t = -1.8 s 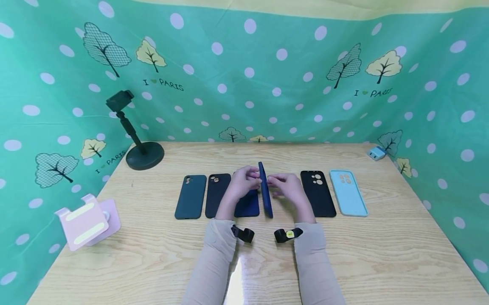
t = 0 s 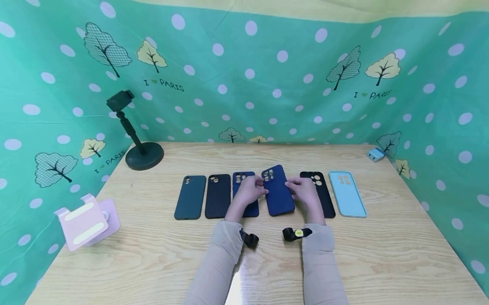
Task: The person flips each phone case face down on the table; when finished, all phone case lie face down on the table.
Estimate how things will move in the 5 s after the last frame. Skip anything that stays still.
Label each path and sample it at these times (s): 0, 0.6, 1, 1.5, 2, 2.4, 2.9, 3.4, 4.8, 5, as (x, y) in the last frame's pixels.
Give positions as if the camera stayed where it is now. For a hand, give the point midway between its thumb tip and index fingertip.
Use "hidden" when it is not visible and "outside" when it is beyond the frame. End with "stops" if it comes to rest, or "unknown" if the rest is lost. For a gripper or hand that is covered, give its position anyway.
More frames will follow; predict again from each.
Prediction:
black phone case: (318, 194) (318, 194) (318, 194) (318, 194) (318, 195) (312, 196) (313, 195) (311, 196) (299, 192) (298, 191)
left hand: (264, 185) (263, 184) (268, 181) (292, 184) (300, 187) (299, 188) (297, 193) (297, 190) (291, 179) (291, 178)
right hand: (284, 183) (282, 186) (295, 180) (321, 180) (325, 186) (323, 188) (323, 188) (320, 189) (302, 188) (300, 188)

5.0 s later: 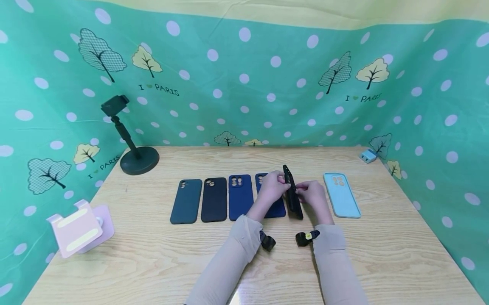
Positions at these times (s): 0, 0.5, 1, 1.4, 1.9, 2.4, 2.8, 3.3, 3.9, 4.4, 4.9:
left hand: (286, 180) (287, 179) (287, 179) (289, 180) (291, 183) (289, 188) (290, 190) (289, 188) (290, 188) (300, 181) (319, 184)
right hand: (295, 190) (290, 190) (292, 187) (297, 180) (294, 181) (301, 181) (304, 182) (309, 188) (307, 194) (325, 183) (350, 184)

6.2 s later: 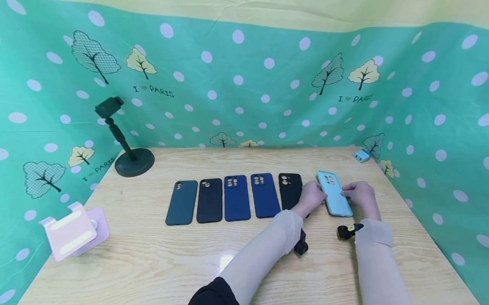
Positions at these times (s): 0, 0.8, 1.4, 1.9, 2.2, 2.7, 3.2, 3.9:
light blue phone case: (334, 194) (323, 193) (317, 193) (314, 193) (315, 193) (318, 193) (320, 193) (325, 194)
left hand: (324, 193) (316, 188) (311, 187) (312, 186) (312, 184) (315, 186) (315, 190) (314, 195)
right hand: (342, 193) (327, 194) (317, 195) (315, 195) (319, 190) (317, 181) (322, 182) (336, 188)

